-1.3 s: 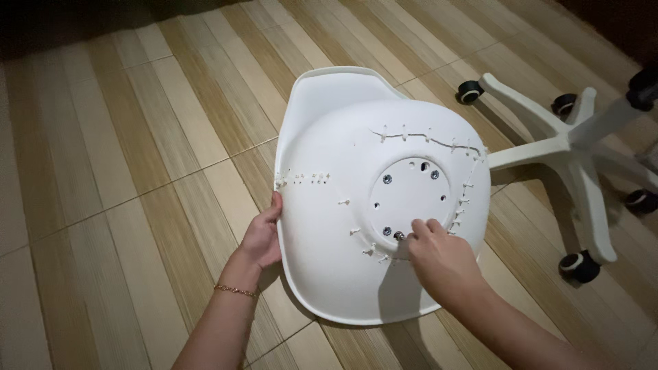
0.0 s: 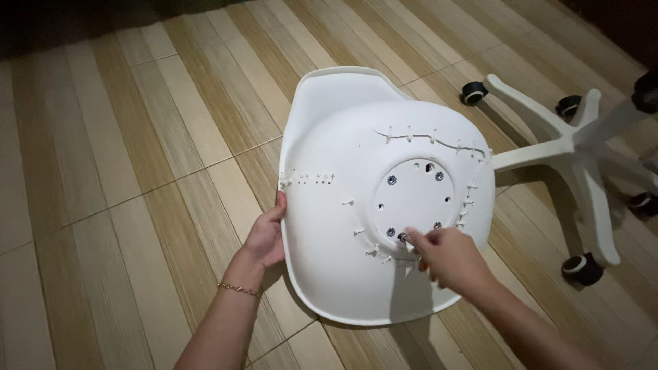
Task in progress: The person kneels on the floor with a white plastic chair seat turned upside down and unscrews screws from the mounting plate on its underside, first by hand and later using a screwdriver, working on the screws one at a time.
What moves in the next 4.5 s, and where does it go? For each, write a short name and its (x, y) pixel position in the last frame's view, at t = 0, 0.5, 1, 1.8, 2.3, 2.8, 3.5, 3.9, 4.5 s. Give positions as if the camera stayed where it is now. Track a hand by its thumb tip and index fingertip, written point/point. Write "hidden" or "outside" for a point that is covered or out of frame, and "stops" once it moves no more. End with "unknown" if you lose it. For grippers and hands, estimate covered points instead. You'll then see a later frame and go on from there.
right hand: (409, 237)/(416, 259) (410, 249)/(401, 260) (404, 251)/(411, 247) (415, 259)/(420, 265) (415, 245)/(412, 259) (431, 260)/(425, 256) (418, 254)/(409, 244) (427, 245)/(407, 255) (418, 251)/(420, 254)

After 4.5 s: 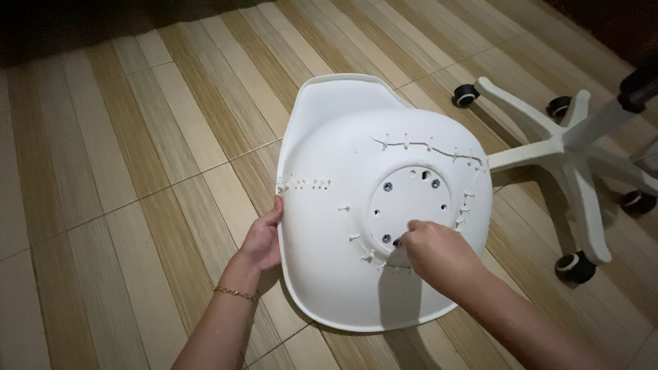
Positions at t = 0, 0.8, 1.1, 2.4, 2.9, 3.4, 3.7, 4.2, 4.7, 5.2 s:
white plastic chair seat: (379, 207) (382, 206) (381, 207) (383, 208) (386, 209) (389, 208) (401, 211) (408, 212) (406, 216) (401, 216)
small metal hex key: (409, 252) (410, 254) hidden (416, 256) (420, 258) (423, 258) (441, 257) (448, 256) (441, 262) (474, 273)
metal screw: (397, 243) (399, 243) (399, 243) (401, 243) (404, 245) (409, 244) (427, 246) (436, 245) (432, 251) hidden
left hand: (278, 197)/(307, 199) (279, 194)/(310, 197) (278, 196)/(308, 198) (280, 197)/(307, 196) (283, 198)/(306, 197) (286, 199)/(305, 200) (301, 199)/(326, 201) (309, 201)/(333, 204) (308, 209)/(329, 209) (309, 224)/(329, 224)
right hand: (412, 250)/(413, 254) (411, 242)/(395, 255) (416, 258)/(414, 261) (402, 249)/(410, 246) (405, 251)/(413, 247) (409, 249)/(416, 249) (425, 253)/(433, 248) (434, 247)/(438, 247) (428, 252)/(435, 252) (463, 271)/(469, 262)

